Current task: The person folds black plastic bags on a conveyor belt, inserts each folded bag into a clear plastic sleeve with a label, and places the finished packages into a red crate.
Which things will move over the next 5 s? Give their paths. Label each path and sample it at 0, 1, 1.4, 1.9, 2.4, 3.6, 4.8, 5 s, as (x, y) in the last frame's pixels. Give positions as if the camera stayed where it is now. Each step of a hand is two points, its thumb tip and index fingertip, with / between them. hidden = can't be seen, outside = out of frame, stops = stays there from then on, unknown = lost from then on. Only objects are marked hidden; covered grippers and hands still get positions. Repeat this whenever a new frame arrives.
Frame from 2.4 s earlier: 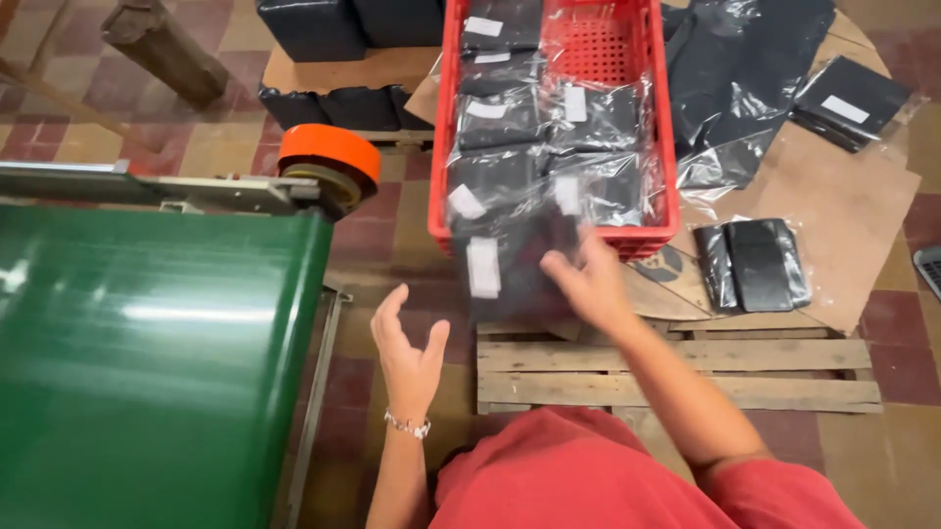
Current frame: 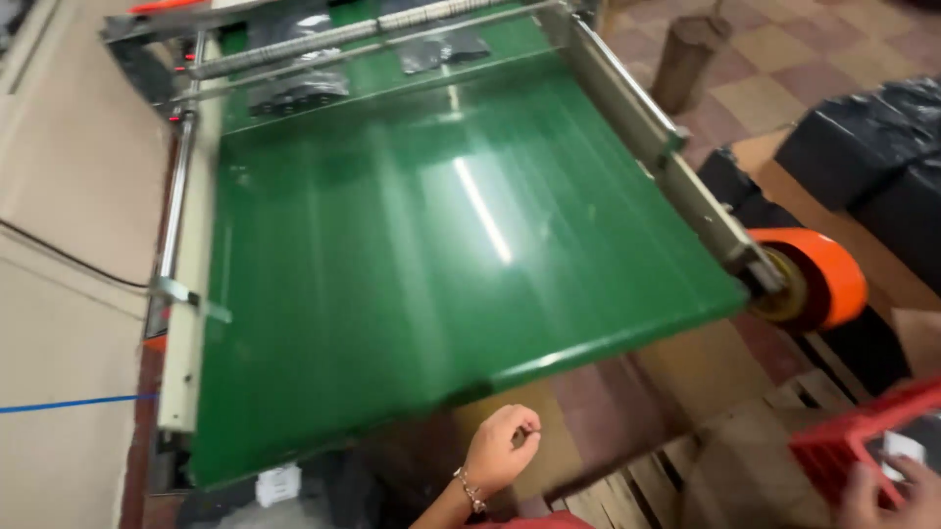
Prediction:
left hand: (531, 435)/(534, 434) (374, 454)/(377, 433) (383, 373)/(384, 357) (439, 333)/(438, 325) (439, 330)/(439, 327) (440, 327)/(439, 327) (475, 307)/(472, 303) (481, 309)/(478, 304)
right hand: (869, 468)/(892, 456) (470, 383)/(473, 362) (474, 370)/(473, 361) (500, 344)/(491, 343) (532, 316)/(526, 312) (531, 315)/(525, 311) (573, 269)/(573, 256) (571, 262)/(574, 249)

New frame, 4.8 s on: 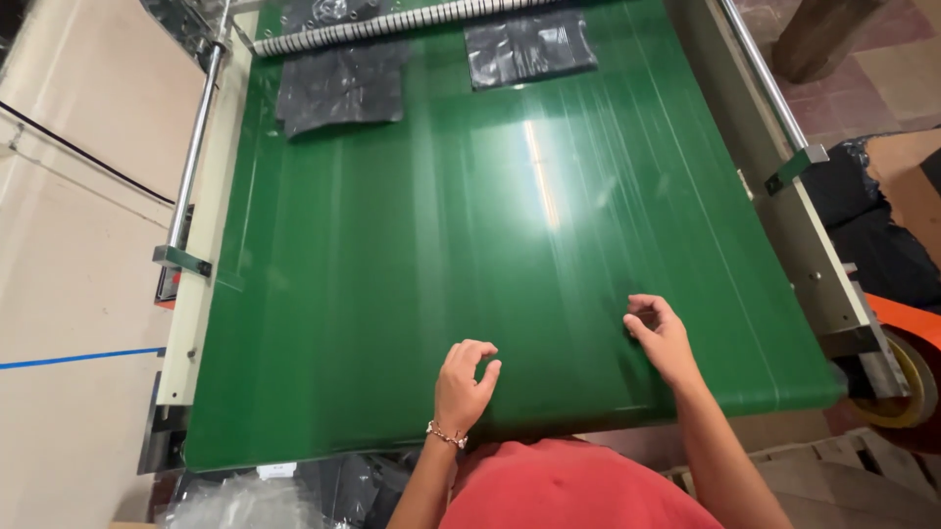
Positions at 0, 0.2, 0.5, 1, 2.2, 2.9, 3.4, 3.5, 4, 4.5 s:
stack of black plastic bags: (526, 37) (526, 37) (526, 37) (557, 212) (575, 257) (568, 204) (558, 163) (556, 157) (550, 158) (546, 168)
left hand: (497, 360)/(495, 355) (504, 362)/(501, 356) (527, 363)/(523, 350) (545, 390)/(537, 359) (507, 448)/(512, 449) (489, 195)/(489, 193) (485, 188)/(485, 188) (486, 189)/(486, 189) (477, 202)/(476, 201) (477, 190)/(466, 188)
right hand: (628, 317)/(632, 300) (627, 309)/(635, 291) (638, 273)/(658, 255) (641, 316)/(680, 312) (656, 417)/(651, 431) (643, 314)/(631, 304) (615, 209)/(597, 224) (599, 206)/(597, 185) (605, 162)/(608, 151) (591, 159)/(604, 128)

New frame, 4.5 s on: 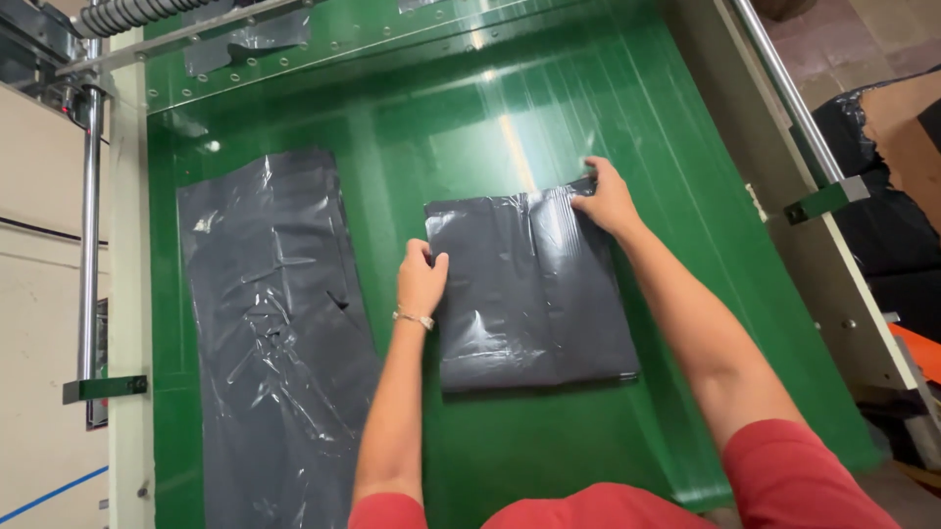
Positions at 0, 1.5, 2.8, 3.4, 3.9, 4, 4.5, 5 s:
stack of black plastic bags: (529, 288) (527, 334) (540, 290) (525, 337) (537, 344) stops
left hand: (444, 256)/(430, 253) (453, 303)/(438, 292) (555, 321)/(542, 293) (405, 267)/(459, 281) (460, 316)/(436, 293) (465, 324)/(441, 294) (546, 363)/(517, 311) (483, 385)/(476, 386)
right hand: (574, 201)/(586, 160) (606, 366)/(592, 348) (546, 191)/(563, 193) (564, 327)/(560, 316) (564, 392)/(568, 392) (560, 402)/(569, 391) (525, 347)/(549, 296) (516, 419)/(505, 370)

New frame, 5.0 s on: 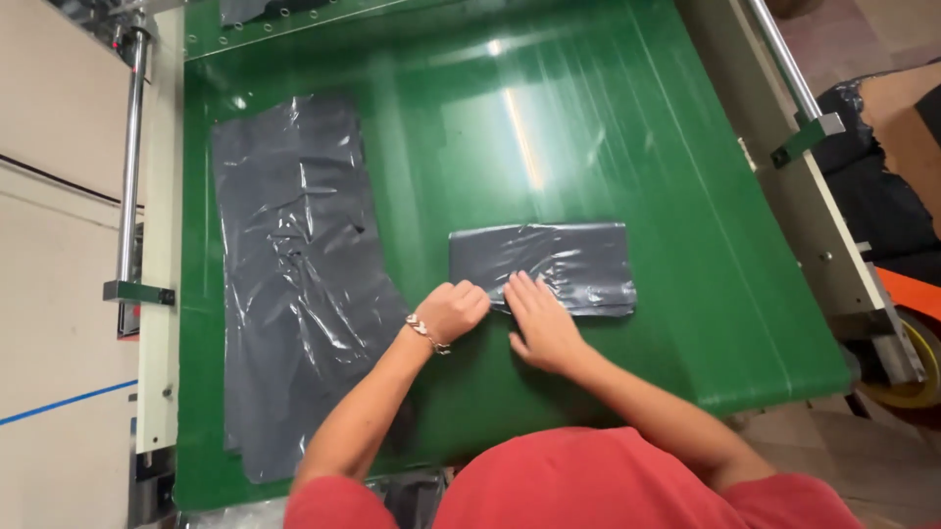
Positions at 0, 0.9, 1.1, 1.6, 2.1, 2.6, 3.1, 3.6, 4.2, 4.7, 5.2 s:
stack of black plastic bags: (541, 269) (557, 288) stops
stack of black plastic bags: (301, 279) (301, 279) (307, 279) (298, 275) (315, 302) (309, 304) (313, 299) (306, 317) (327, 288) (343, 271) (330, 300)
left hand: (485, 303)/(478, 304) (496, 317)/(475, 288) (384, 369)/(358, 331) (333, 414)/(334, 409) (295, 462)/(279, 429) (253, 461)/(238, 460) (262, 461)/(257, 464) (236, 444)/(251, 443) (253, 426)/(242, 428) (252, 396)/(251, 398) (247, 409)/(243, 409)
right hand: (514, 337)/(505, 289) (619, 314)/(634, 295) (494, 350)/(493, 336) (386, 329)/(410, 309) (380, 330)/(406, 312) (379, 342)/(387, 308) (296, 441)/(294, 435) (262, 498)/(270, 479) (226, 240)/(230, 244) (243, 199)/(231, 206) (278, 272)/(265, 259)

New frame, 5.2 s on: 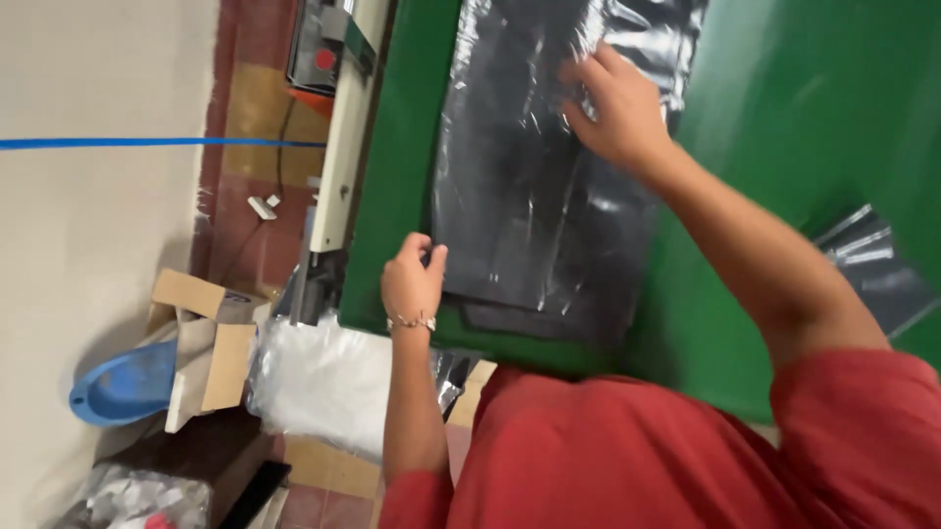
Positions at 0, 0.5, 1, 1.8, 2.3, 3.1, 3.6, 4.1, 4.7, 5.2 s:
stack of black plastic bags: (556, 154) (555, 174) (561, 149) (582, 248) (578, 172) (572, 166) (580, 183) (579, 198) (572, 186) (568, 187)
left hand: (442, 250)/(431, 246) (531, 289)/(516, 243) (550, 322)/(531, 264) (530, 423)/(567, 407) (500, 43)/(535, 103) (473, 222)/(455, 214) (475, 251)/(461, 242) (618, 262)/(592, 200) (589, 245)/(565, 189) (607, 223)/(585, 182)
right hand: (571, 105)/(568, 78) (655, 285)/(667, 269) (589, 252)/(624, 238) (634, 331)/(600, 307) (648, 204)/(631, 210) (667, 232)/(663, 222) (670, 236)/(660, 226) (697, 126)/(634, 159) (659, 98)/(679, 55) (635, 83)/(644, 65)

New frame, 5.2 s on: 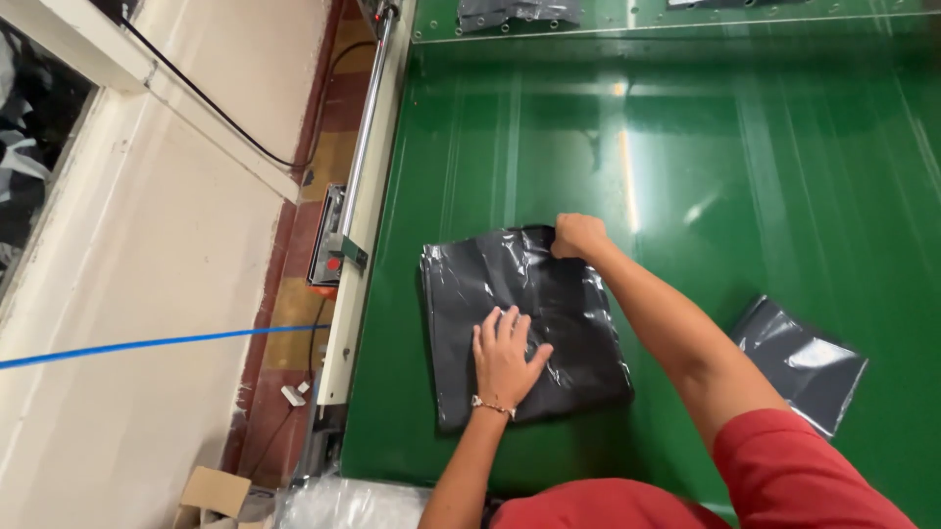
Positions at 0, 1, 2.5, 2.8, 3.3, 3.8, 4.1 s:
stack of black plastic bags: (801, 363) (801, 363) (801, 363) (801, 363) (801, 363) (801, 354) (776, 361)
stack of black plastic bags: (523, 328) (541, 366) (572, 406) (576, 371) (599, 378) (820, 354) (797, 361)
left hand: (551, 349)/(527, 320) (474, 398)/(433, 362) (569, 467)/(545, 453) (529, 368)/(520, 360) (566, 361)/(552, 348) (782, 326)/(761, 301) (770, 330)/(745, 308)
right hand: (558, 247)/(563, 234) (631, 370)/(636, 330) (563, 472)/(552, 452) (610, 398)/(606, 417) (608, 410)/(607, 398) (867, 359)/(898, 352) (842, 368)/(865, 364)

